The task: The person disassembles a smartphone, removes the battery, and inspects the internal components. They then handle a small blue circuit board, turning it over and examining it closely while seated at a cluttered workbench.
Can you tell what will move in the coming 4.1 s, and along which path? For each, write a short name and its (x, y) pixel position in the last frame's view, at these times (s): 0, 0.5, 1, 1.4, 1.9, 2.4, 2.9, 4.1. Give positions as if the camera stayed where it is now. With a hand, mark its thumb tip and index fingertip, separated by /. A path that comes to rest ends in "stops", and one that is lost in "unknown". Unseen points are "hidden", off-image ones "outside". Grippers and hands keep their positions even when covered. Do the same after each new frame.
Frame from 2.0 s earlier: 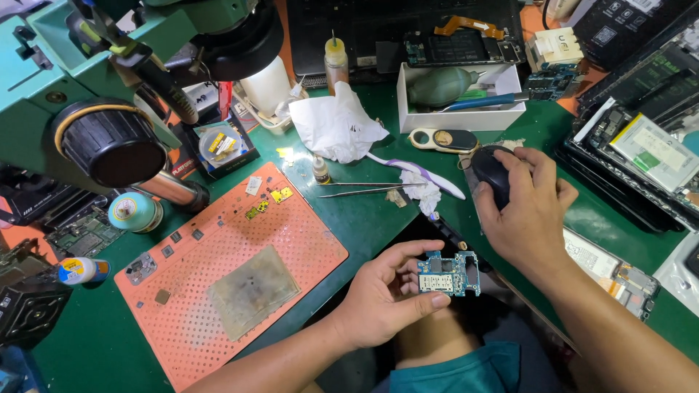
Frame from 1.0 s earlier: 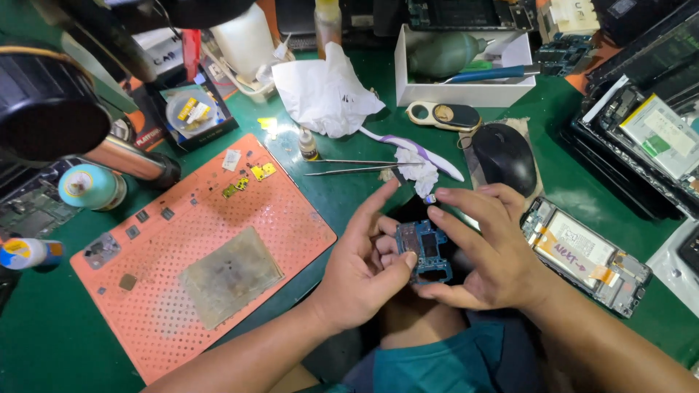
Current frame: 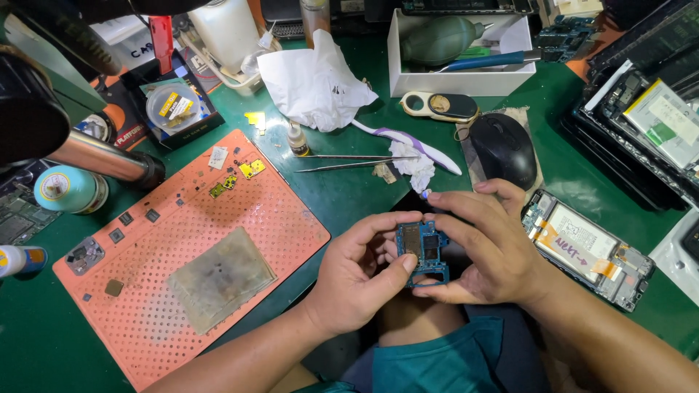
right hand: (412, 296)/(434, 221) (410, 291)/(436, 223) (413, 299)/(436, 222) (409, 294)/(435, 225) (411, 294)/(433, 224) (412, 295)/(434, 226) (409, 294)/(430, 226) (493, 158)/(503, 125)

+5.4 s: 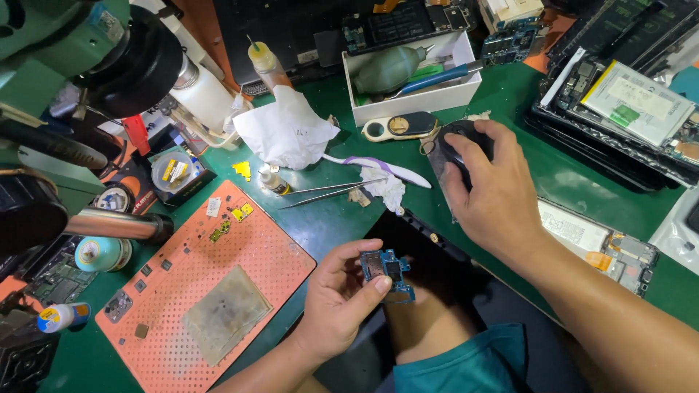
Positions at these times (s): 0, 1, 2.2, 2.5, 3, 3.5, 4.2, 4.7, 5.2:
left hand: (386, 280)/(379, 246) (390, 282)/(388, 248) (389, 285)/(388, 249) (390, 286)/(389, 250) stops
right hand: (452, 165)/(452, 137) (445, 173)/(447, 141) (448, 174)/(463, 132) (446, 172)/(450, 136) (447, 171)/(446, 140) (453, 172)/(452, 142) (459, 168)/(466, 138) (450, 170)/(454, 138) (453, 167)/(472, 138)

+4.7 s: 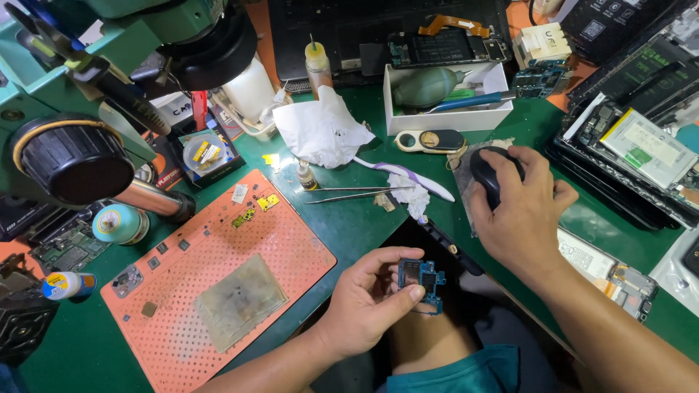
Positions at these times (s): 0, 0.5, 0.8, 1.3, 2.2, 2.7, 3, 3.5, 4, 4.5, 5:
left hand: (421, 291)/(423, 255) (421, 290)/(423, 256) (421, 292)/(425, 257) (422, 292)/(424, 256) (421, 292)/(424, 258) (420, 292)/(425, 258) (421, 291)/(425, 257) (421, 292)/(424, 257) (421, 291)/(424, 255) (417, 280)/(412, 244) (418, 283)/(415, 246)
right hand: (477, 186)/(485, 158) (481, 184)/(502, 160) (475, 187)/(492, 155) (477, 185)/(491, 148) (476, 185)/(492, 154) (477, 185)/(491, 152) (478, 186)/(486, 154) (478, 187)/(487, 148) stops

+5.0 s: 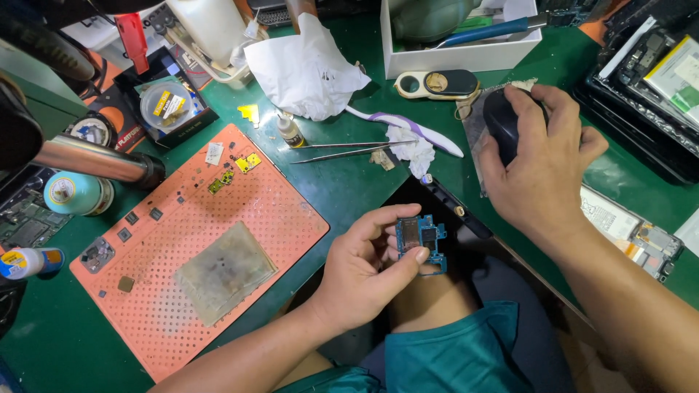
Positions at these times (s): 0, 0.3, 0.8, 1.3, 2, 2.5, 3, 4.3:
right hand: (489, 138)/(509, 92) (489, 138)/(509, 91) (491, 141)/(512, 92) (491, 141)/(508, 96) (495, 146)/(498, 107) stops

